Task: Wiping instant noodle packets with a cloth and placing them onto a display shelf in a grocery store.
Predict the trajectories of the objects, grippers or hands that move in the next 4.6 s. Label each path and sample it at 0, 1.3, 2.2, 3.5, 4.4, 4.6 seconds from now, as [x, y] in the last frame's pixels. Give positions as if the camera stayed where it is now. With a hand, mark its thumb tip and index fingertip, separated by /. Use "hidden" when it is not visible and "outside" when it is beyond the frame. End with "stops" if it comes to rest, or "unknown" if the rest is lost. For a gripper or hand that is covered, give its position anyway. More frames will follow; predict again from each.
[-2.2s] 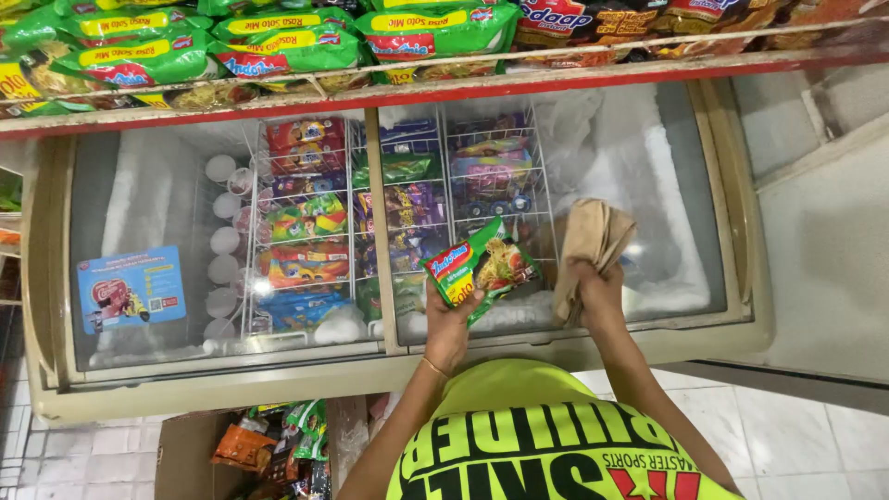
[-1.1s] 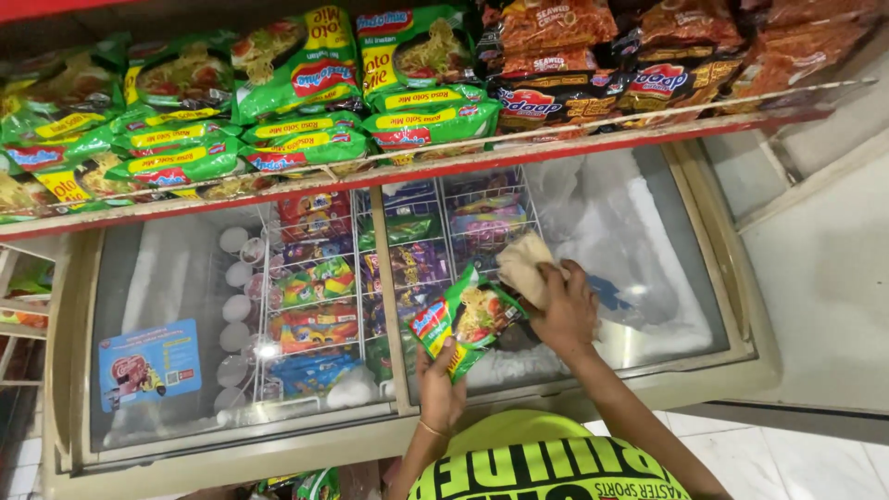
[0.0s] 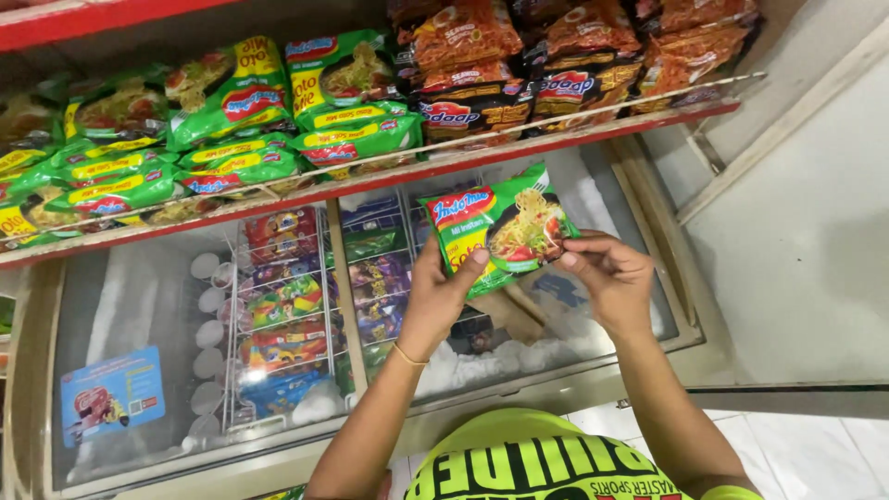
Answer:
green Indomie Soto Mie noodle packet: [500, 231] outside outside hidden hidden hidden
beige folded cloth: [511, 311] [511, 311] [511, 311] [383, 407] [293, 457] [304, 461]
left hand: [490, 254]/[470, 227] [537, 23]/outside [558, 64]/[550, 28] outside outside outside
right hand: [561, 256]/[570, 243] [646, 25]/[646, 1] [627, 56]/[646, 21] [402, 431]/[373, 391] [291, 476]/[276, 445] [303, 484]/[286, 451]

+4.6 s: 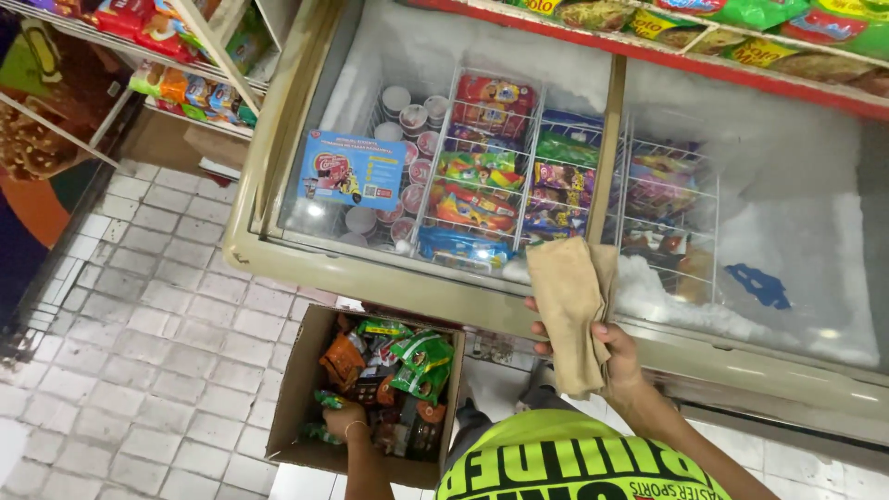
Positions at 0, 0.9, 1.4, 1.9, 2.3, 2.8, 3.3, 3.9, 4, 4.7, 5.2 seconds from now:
beige folded cloth: [572, 311] [721, 305] [865, 296] [882, 277] [775, 262] [805, 255] [837, 256] [883, 311] [865, 314] [780, 274] [871, 304]
green Indomie Soto Mie noodle packet: [331, 401] [620, 285] outside [858, 288] [825, 287] [813, 280] [831, 276] outside outside [878, 303] [867, 275]
left hand: [340, 395]/[335, 408] [579, 335]/[544, 297] [804, 265]/[770, 263] [772, 279]/[752, 287] [723, 270]/[738, 291] [713, 264]/[721, 278] [719, 257]/[726, 272] [796, 269]/[786, 271] [838, 275]/[828, 284] [824, 291]/[799, 276] [789, 286]/[755, 285]
right hand: [597, 329]/[547, 294] [761, 319]/[684, 287] [865, 309]/[868, 279] outside [804, 290]/[813, 263] [824, 275]/[839, 265] [849, 277]/[868, 267] outside [879, 307]/[869, 299] [823, 314]/[796, 311] [874, 305]/[888, 303]

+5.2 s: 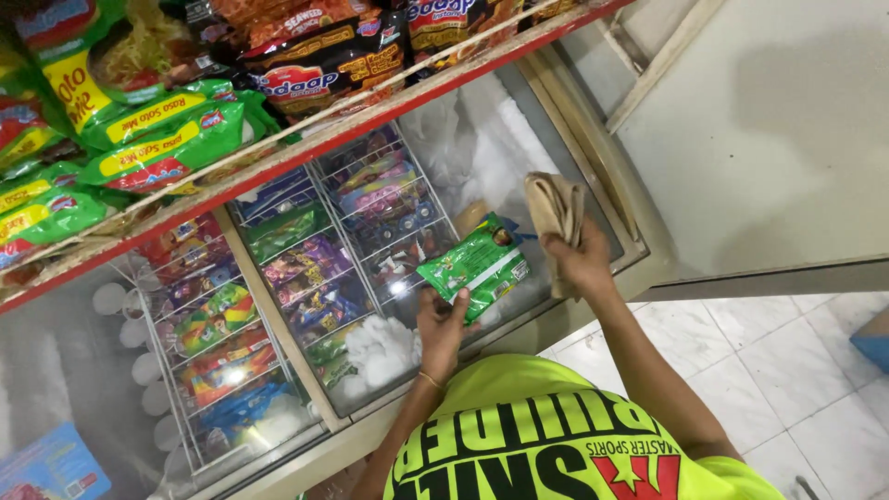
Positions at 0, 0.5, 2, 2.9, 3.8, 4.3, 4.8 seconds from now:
beige folded cloth: [557, 222] [447, 278] [477, 301] [556, 277] [538, 223] [516, 225] [515, 223]
green Indomie Soto Mie noodle packet: [475, 268] [490, 259] [485, 264] [480, 269] [492, 281] [549, 262] [530, 271]
left hand: [462, 286]/[448, 295] [453, 295]/[449, 301] [452, 290]/[448, 303] [471, 283]/[453, 286] [484, 291]/[460, 287] [543, 294]/[534, 273] [471, 274]/[476, 285]
right hand: [542, 240]/[559, 221] [463, 300]/[465, 272] [492, 309]/[492, 289] [554, 304]/[567, 275] [537, 247]/[549, 229] [534, 271]/[529, 261] [556, 250]/[535, 250]

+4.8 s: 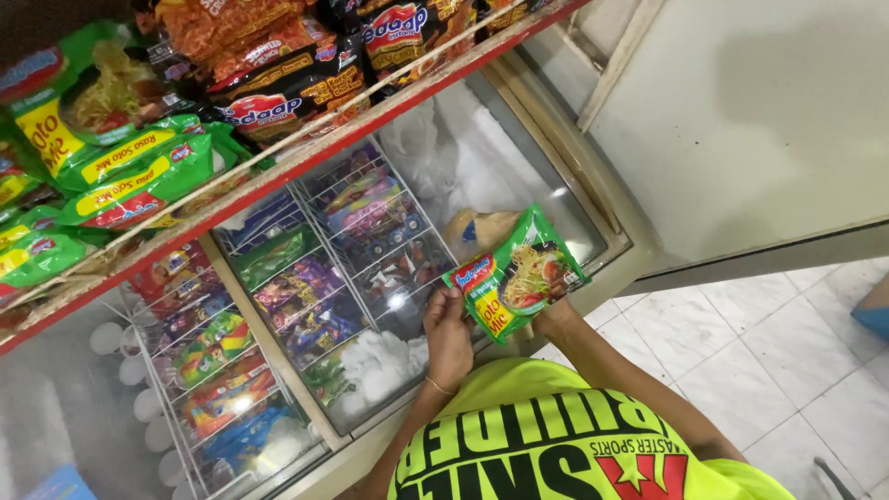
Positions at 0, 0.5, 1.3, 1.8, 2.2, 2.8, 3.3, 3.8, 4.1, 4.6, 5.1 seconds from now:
beige folded cloth: [497, 229] [542, 243] [537, 245] [551, 228] [437, 284] [474, 222] [500, 206] [508, 246] [539, 209] [525, 200] [525, 200]
green Indomie Soto Mie noodle packet: [515, 276] [482, 286] [478, 272] [474, 265] [476, 258] [477, 276] [474, 271] [466, 273] [463, 277] [450, 258] [451, 251]
left hand: [455, 286]/[460, 296] [424, 286]/[434, 293] [443, 288]/[405, 263] [472, 307]/[423, 263] [464, 317]/[433, 289] [477, 307]/[430, 271] [474, 307]/[424, 275] [466, 308]/[417, 282] [461, 311]/[416, 286] [447, 313]/[395, 264] [451, 308]/[388, 256]
right hand: [539, 253]/[521, 254] [526, 267]/[532, 249] [523, 243]/[522, 247] [544, 213]/[554, 211] [458, 299]/[459, 277] [493, 249]/[497, 221] [512, 235]/[521, 209] [516, 276]/[528, 251] [541, 245]/[562, 215] [515, 254]/[505, 235] [527, 239]/[524, 235]

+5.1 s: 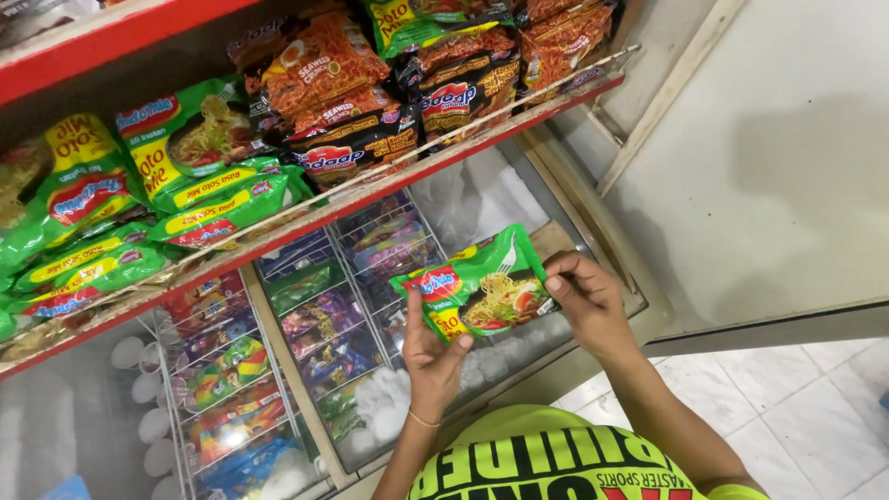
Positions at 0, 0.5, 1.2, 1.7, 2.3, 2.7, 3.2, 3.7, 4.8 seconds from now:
green Indomie Soto Mie noodle packet: [476, 287] [500, 294] [496, 308] [476, 300] [477, 295] [478, 302] [513, 293] [522, 277] [508, 274]
left hand: [472, 341]/[418, 287] [482, 341]/[428, 290] [426, 315]/[448, 329] [400, 304]/[421, 304] [450, 315]/[450, 309] [463, 333]/[449, 316] [476, 315]/[478, 309] [499, 327]/[465, 278] [500, 312]/[475, 272]
right hand: [549, 282]/[547, 278] [565, 265]/[549, 248] [559, 272]/[547, 272] [547, 281]/[536, 280] [540, 300]/[542, 302] [548, 298]/[548, 305] [569, 264]/[569, 256] [605, 246]/[589, 241] [555, 288]/[556, 270]

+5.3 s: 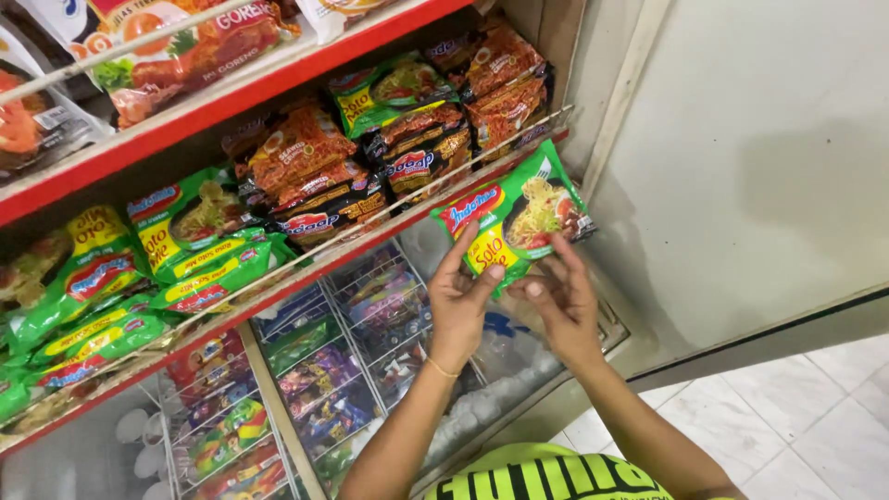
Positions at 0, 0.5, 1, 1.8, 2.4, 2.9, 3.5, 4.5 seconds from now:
beige folded cloth: [535, 306] [535, 306] [535, 306] [535, 306] [535, 306] [535, 306] [474, 348] outside
green Indomie Soto Mie noodle packet: [514, 218] [513, 106] [495, 52] [478, 30] [480, 35] [482, 10] [482, 10] hidden
left hand: [505, 269]/[469, 222] [508, 151]/[481, 100] [424, 117]/[410, 83] [408, 101]/[389, 75] [427, 118]/[407, 90] [494, 297]/[497, 288] [463, 433]/[460, 424] outside
right hand: [532, 285]/[561, 232] [518, 148]/[541, 114] [497, 79]/[512, 46] [476, 59]/[483, 27] [489, 76]/[498, 48] [538, 271]/[545, 238] [530, 340]/[513, 301] outside

